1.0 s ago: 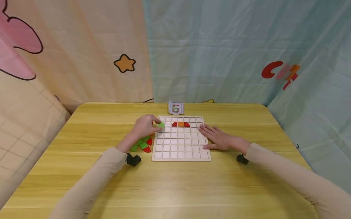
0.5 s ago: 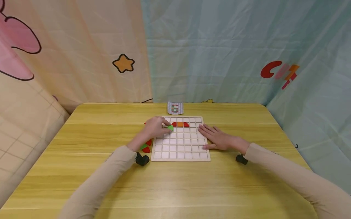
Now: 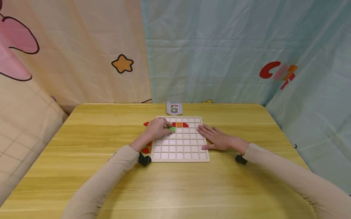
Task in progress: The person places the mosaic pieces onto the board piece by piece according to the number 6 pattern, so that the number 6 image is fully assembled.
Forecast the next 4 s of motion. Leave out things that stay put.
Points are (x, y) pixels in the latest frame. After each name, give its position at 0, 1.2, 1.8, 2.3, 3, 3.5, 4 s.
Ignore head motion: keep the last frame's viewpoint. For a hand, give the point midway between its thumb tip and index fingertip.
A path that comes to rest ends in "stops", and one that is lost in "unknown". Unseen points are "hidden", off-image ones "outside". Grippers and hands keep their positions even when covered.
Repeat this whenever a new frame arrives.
left hand: (172, 130) (171, 130) (159, 125) (151, 127) (148, 133) (146, 132) (145, 132)

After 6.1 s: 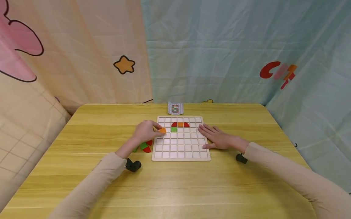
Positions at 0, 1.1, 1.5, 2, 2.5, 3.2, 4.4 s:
orange square tile: (162, 130) (171, 134) stops
left hand: (161, 132) (170, 135) (170, 136) (172, 135) (173, 136) (157, 131) (145, 138)

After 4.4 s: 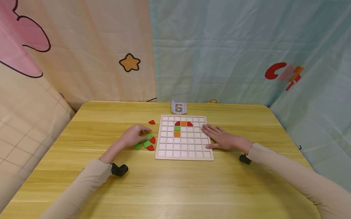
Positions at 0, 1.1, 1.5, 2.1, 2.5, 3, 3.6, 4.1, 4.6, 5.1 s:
green square tile: (149, 136) (149, 134) (153, 132) (169, 132) (177, 132) (183, 132) stops
left hand: (149, 136) (147, 136) (152, 134) (169, 134) (176, 133) (183, 134) (184, 134) (184, 135) (180, 130) (166, 122)

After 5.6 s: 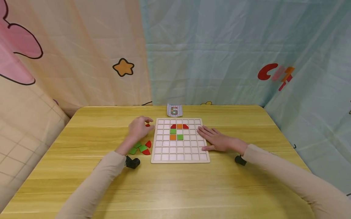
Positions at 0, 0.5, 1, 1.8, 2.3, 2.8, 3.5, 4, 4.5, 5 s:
red quarter-circle tile: (148, 125) (146, 125) (147, 125) (148, 130) (147, 129) (148, 129) (151, 129) (162, 130) (175, 132) (184, 133)
left hand: (152, 124) (148, 125) (148, 127) (149, 129) (148, 130) (147, 130) (151, 130) (161, 131) (175, 134) (184, 134)

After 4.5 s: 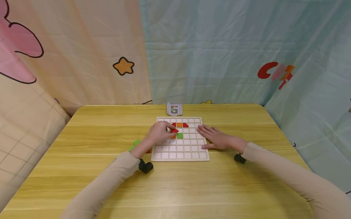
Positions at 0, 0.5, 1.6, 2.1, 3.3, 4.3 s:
red quarter-circle tile: (174, 131) (184, 132) (184, 133) (186, 134) stops
left hand: (174, 132) (183, 132) (184, 135) (185, 136) (185, 137) (168, 133)

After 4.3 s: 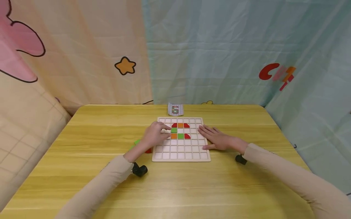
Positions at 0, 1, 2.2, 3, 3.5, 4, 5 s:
green square tile: (137, 142) (137, 142) (138, 141) (139, 139) (147, 134) (161, 131) (182, 136)
left hand: (170, 133) (141, 136) (137, 142) (138, 140) (147, 136) (160, 134) (182, 138)

